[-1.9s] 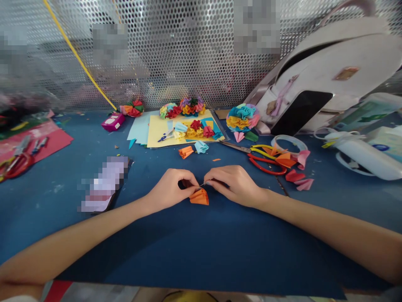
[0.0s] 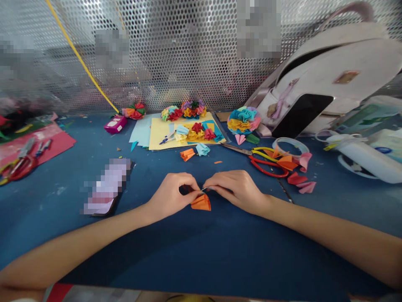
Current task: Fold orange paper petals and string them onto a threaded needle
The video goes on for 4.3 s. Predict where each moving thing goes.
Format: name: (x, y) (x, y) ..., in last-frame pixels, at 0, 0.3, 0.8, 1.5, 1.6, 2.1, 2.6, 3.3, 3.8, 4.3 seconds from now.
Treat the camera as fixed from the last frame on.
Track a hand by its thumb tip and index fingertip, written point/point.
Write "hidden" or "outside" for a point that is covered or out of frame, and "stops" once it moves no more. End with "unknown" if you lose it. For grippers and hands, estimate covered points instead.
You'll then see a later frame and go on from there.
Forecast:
threaded sewing needle: (205, 189) (204, 190) (204, 190) hidden hidden hidden (214, 195) (217, 194) hidden hidden
left hand: (197, 191)/(198, 198) (202, 193)/(196, 199) (202, 192)/(196, 197) (207, 193)/(203, 193) (205, 192)/(205, 194) (202, 193)/(205, 196) (201, 195)/(200, 197) (203, 197)/(207, 202) (206, 191)/(202, 195) (197, 192)/(199, 196)
right hand: (210, 186)/(205, 188) (210, 188)/(204, 189) (209, 188)/(204, 191) (209, 187)/(207, 191) (209, 188)/(207, 192) (209, 191)/(209, 186) (207, 194)/(211, 193) (208, 194)/(210, 199) (207, 190)/(209, 195) (205, 193)/(206, 193)

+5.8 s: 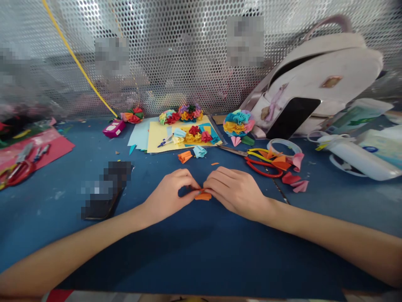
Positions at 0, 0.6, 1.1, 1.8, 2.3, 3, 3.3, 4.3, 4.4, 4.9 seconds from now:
left hand: (197, 191)/(199, 195) (197, 190)/(196, 194) (197, 187)/(200, 189) (196, 196)/(200, 199) (199, 195)/(202, 198) (187, 192)/(195, 191) (188, 191)/(197, 191) (194, 193)/(196, 191) stops
right hand: (207, 187)/(209, 191) (207, 188)/(206, 191) (209, 185)/(209, 189) (206, 192)/(207, 195) (206, 191)/(209, 195) (211, 195)/(217, 199) (208, 193)/(207, 194) (209, 189)/(206, 186) (210, 188)/(206, 185) (207, 194)/(208, 183)

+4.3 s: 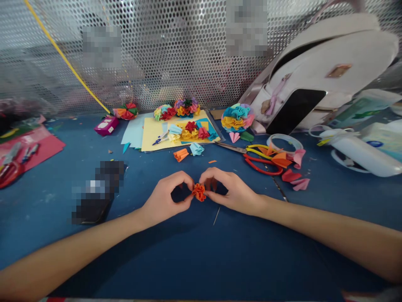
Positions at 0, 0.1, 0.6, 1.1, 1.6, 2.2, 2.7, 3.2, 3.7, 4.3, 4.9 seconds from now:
bunch of orange paper petals: (199, 192) (199, 190) (198, 190) (197, 192) (196, 194) (197, 193) (199, 201) (199, 206) (196, 203) (196, 199) (188, 192)
left hand: (189, 194)/(191, 192) (189, 195)/(190, 190) (190, 194)/(189, 192) (192, 193)/(192, 192) (188, 194)/(191, 194) (188, 193)/(198, 193) (192, 195)/(194, 194) (195, 197)/(199, 199) (191, 196)/(196, 196) (188, 193)/(193, 193) (184, 185)/(188, 185)
right hand: (205, 190)/(202, 187) (206, 189)/(202, 186) (202, 196)/(203, 184) (204, 192)/(206, 191) (205, 194)/(207, 193) (206, 189)/(205, 186) (205, 192)/(205, 193) (205, 197)/(202, 198) (207, 191)/(201, 190) (207, 189)/(198, 192) (202, 181)/(193, 183)

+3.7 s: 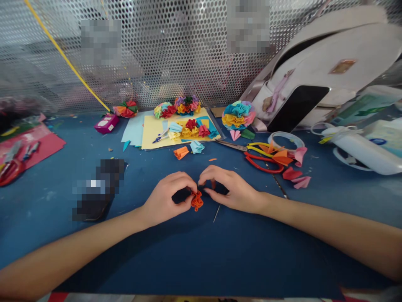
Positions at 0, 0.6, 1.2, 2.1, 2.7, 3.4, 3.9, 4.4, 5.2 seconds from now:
bunch of orange paper petals: (197, 200) (197, 196) (188, 190) (187, 190) (187, 192) (188, 192) (187, 190) (190, 196) (191, 193)
left hand: (191, 193)/(196, 194) (188, 190)/(194, 190) (184, 183)/(189, 183) (185, 182)/(185, 181) (186, 184)/(189, 185) (187, 183)/(188, 185) (183, 179)/(187, 179) (190, 184)/(189, 185) (189, 183)/(188, 188)
right hand: (207, 188)/(201, 187) (208, 186)/(199, 189) (202, 179)/(193, 180) (191, 181)/(192, 182) (190, 182)/(194, 185) (192, 183)/(194, 185) (193, 182)/(194, 185) (188, 189)/(195, 187) (192, 184)/(198, 186)

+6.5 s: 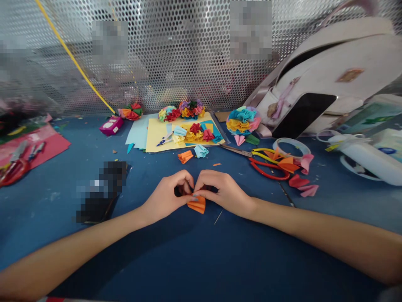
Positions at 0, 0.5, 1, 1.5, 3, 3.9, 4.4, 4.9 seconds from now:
left hand: (198, 197)/(191, 191) (195, 194)/(190, 190) (195, 194)/(191, 191) (197, 192)/(190, 191) (191, 188)/(190, 194) (191, 185)/(192, 191) (191, 187)/(193, 190) (194, 189)/(192, 194)

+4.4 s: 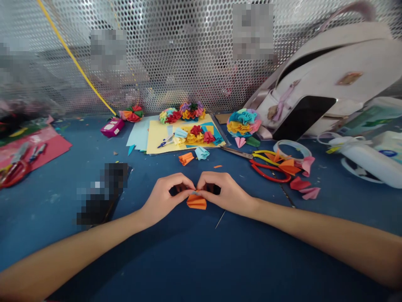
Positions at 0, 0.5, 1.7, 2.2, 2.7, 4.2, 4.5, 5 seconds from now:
threaded sewing needle: (220, 220) (220, 220) (220, 220) (220, 220) (211, 210) hidden hidden (201, 195)
left hand: (193, 189)/(194, 192) (195, 191)/(193, 196) (195, 197)/(195, 197) (195, 193)/(197, 195) (195, 193)/(197, 197) (199, 195)/(200, 194) (199, 192)/(201, 196) (200, 195)/(197, 201)
right hand: (198, 191)/(202, 195) (198, 193)/(202, 198) (198, 195)/(205, 200) (226, 203)/(228, 209) (220, 198)/(225, 206) (209, 188)/(206, 190) (210, 190)/(208, 191) (210, 192)/(211, 196)

